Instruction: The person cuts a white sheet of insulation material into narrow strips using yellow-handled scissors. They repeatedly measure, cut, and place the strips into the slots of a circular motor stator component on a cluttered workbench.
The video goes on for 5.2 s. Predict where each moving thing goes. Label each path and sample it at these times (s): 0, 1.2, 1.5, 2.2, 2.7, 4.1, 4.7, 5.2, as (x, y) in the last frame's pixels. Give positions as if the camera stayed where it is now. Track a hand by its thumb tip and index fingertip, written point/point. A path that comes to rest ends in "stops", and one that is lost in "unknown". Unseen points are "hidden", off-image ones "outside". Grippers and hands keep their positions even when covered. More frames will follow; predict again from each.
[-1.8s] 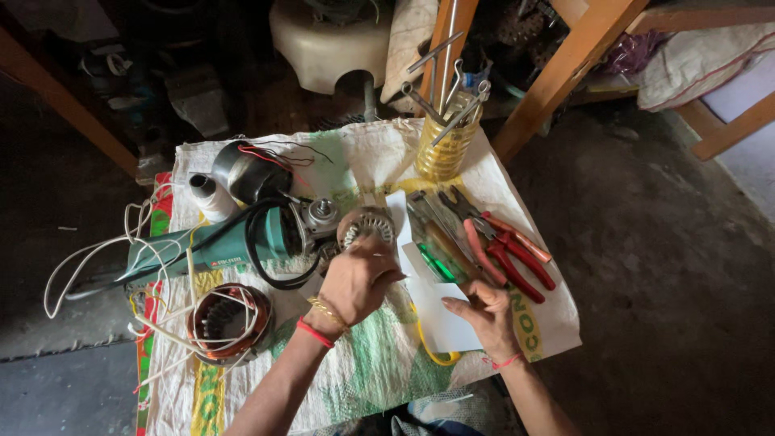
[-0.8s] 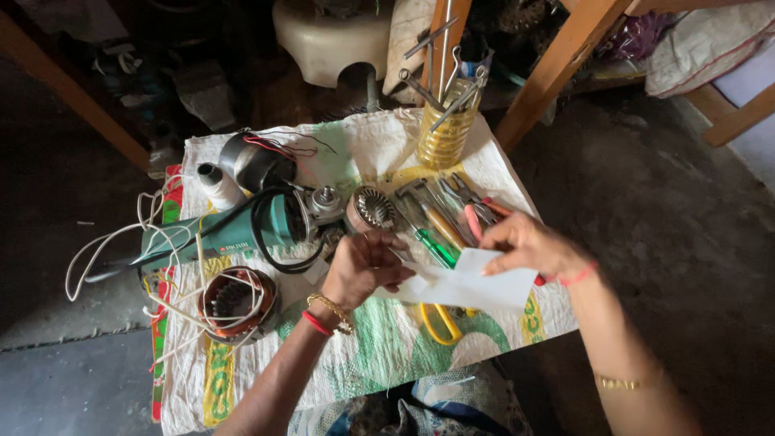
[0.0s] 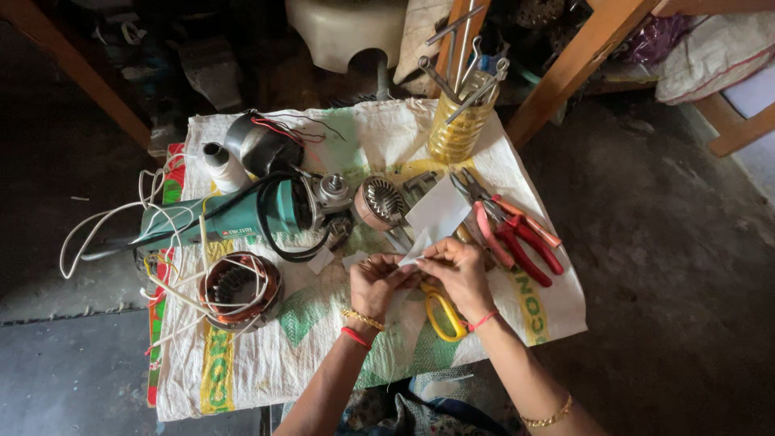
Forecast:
white insulation sheet: (436, 214) (438, 210) (437, 212) (440, 215) (448, 225) stops
yellow-handled scissors: (440, 306) (440, 306) (440, 306) (440, 306) (432, 313) (496, 330) (460, 304) (452, 304)
right hand: (420, 262)/(424, 257) (427, 255)/(445, 236) (427, 253)/(448, 237) (420, 257)/(437, 242) (443, 324)/(443, 283) (508, 345)/(507, 355) (467, 312)/(471, 321) (463, 314)/(463, 322)

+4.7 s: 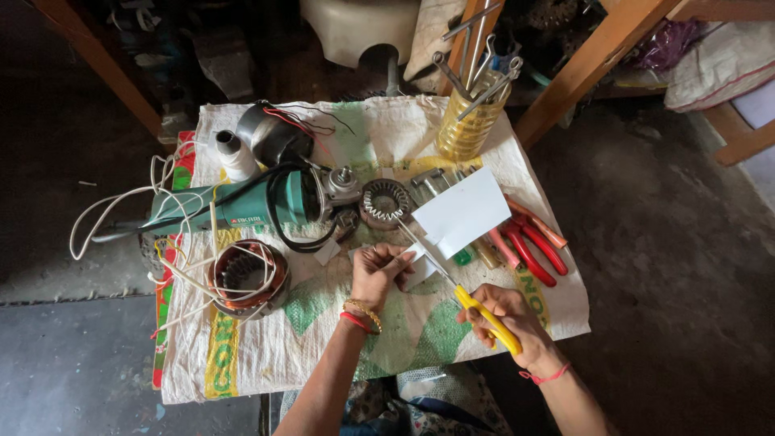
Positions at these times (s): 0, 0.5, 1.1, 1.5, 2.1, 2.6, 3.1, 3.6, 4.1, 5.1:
white insulation sheet: (459, 216) (455, 216) (456, 218) (458, 230) (458, 230) (440, 226) (466, 185) (472, 198) (478, 191) (478, 191)
yellow-handled scissors: (466, 299) (458, 300) (459, 302) (446, 300) (417, 305) (396, 287) stops
small white insulation piece: (415, 251) (413, 252) (414, 254) (421, 259) (344, 244) (326, 245) (365, 263) (332, 259) hidden hidden
left hand: (409, 255)/(410, 259) (407, 254)/(407, 260) (408, 256)/(408, 260) (414, 260)/(414, 264) (339, 248)/(341, 251) (322, 247)/(328, 256) (353, 272)/(352, 251) (326, 264)/(320, 253) (352, 268)/(351, 253) (367, 262)/(352, 248)
right hand: (472, 308)/(476, 317) (468, 310)/(468, 318) (466, 314)/(472, 316) (453, 309)/(458, 304) (442, 313)/(432, 284) (415, 263)/(432, 249) (463, 210)/(470, 202) (472, 200)/(487, 181) (389, 263)/(392, 239) (397, 263)/(388, 228)

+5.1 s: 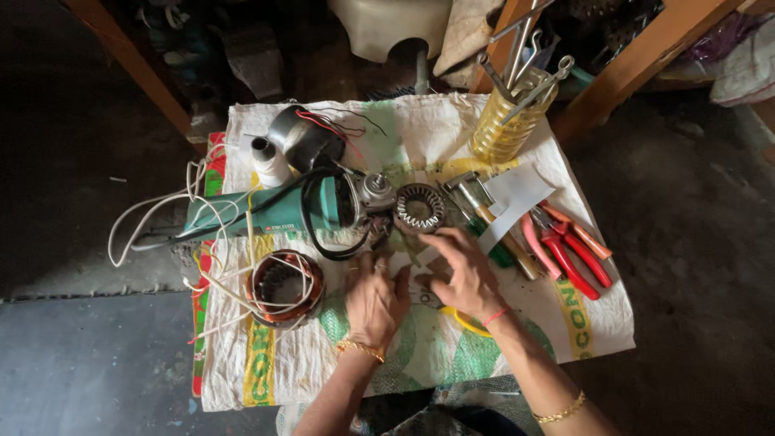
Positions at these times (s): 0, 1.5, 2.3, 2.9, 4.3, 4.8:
small slotted stator ring: (419, 207) (419, 207) (419, 207) (419, 207) (422, 231) (418, 233)
left hand: (404, 271)/(389, 255) (375, 276)/(364, 255) (373, 270)/(362, 252) (400, 269)/(402, 260) (395, 233)/(393, 217) (390, 234)/(385, 226)
right hand: (436, 273)/(428, 237) (412, 283)/(400, 263) (433, 279)/(428, 267) (422, 269)/(427, 254) (434, 255)/(436, 201) (454, 235)/(461, 195)

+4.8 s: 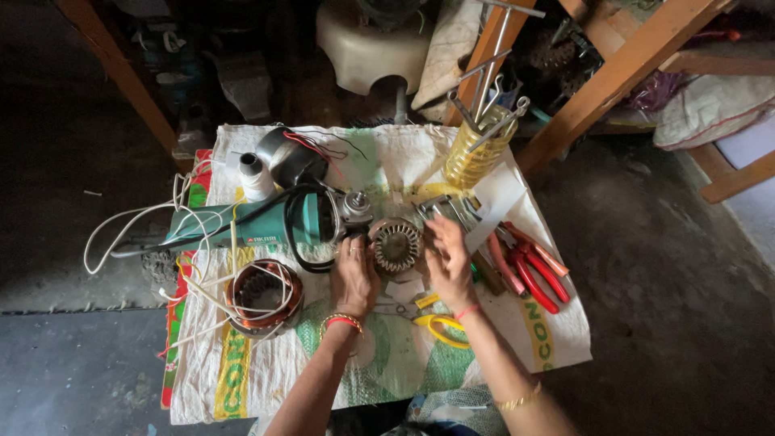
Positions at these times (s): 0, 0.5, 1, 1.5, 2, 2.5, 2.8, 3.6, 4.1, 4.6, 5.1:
right hand: (429, 248)/(436, 212) (427, 279)/(418, 254) (429, 279)/(420, 253) (429, 280)/(420, 250) (429, 277)/(418, 242) (427, 277)/(417, 239) (422, 274)/(415, 235) (410, 248)/(412, 232) (416, 230)/(418, 226) (409, 230)/(419, 231) (406, 230)/(419, 233)

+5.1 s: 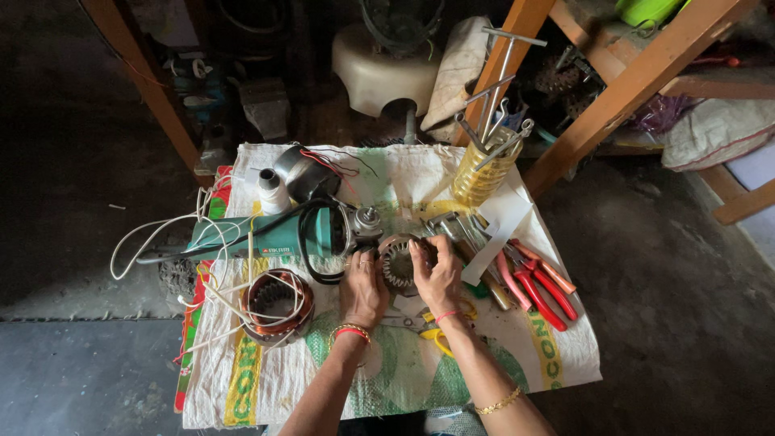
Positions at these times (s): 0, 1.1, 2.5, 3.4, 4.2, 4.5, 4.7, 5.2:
small slotted stator ring: (403, 264) (406, 262) (407, 264) (392, 234) (421, 246) (396, 250) stops
left hand: (378, 259)/(374, 254) (380, 261)/(376, 257) (380, 263)/(377, 260) (360, 253)/(361, 243) (364, 254)/(368, 242) (374, 256)/(373, 242) (371, 257)/(369, 248) (368, 260)/(363, 247)
right hand: (412, 242)/(424, 246) (404, 243)/(417, 243) (400, 251)/(420, 248) (394, 240)/(381, 224) (427, 244)/(423, 231) (389, 244)/(387, 233) (398, 214)/(399, 210) (397, 219)/(399, 212)

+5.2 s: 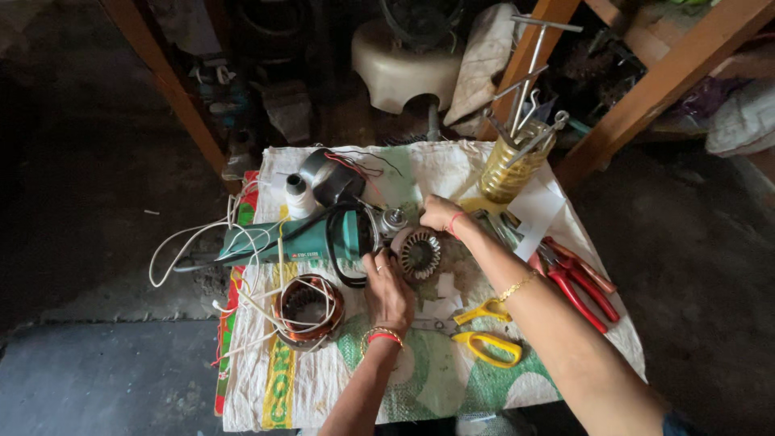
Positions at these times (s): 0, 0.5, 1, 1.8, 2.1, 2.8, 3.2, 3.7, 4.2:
long white insulation strip: (466, 185) (459, 192) (460, 197) (443, 259) (433, 260) (415, 254) (429, 245) (446, 273) (453, 280)
left hand: (394, 263)/(388, 250) (391, 269)/(387, 248) (384, 271)/(384, 250) (427, 294)/(441, 289) (425, 296)/(437, 289) (419, 295)/(432, 286) (427, 290)/(442, 277) (421, 304)/(435, 294) (416, 299)/(427, 281)
right hand: (421, 219)/(423, 213) (411, 218)/(413, 217) (453, 233)/(454, 225) (437, 292)/(449, 293) (432, 294)/(444, 296) (431, 286)/(441, 289) (439, 287)/(449, 290) (446, 296)/(445, 291) (448, 308)/(458, 293)

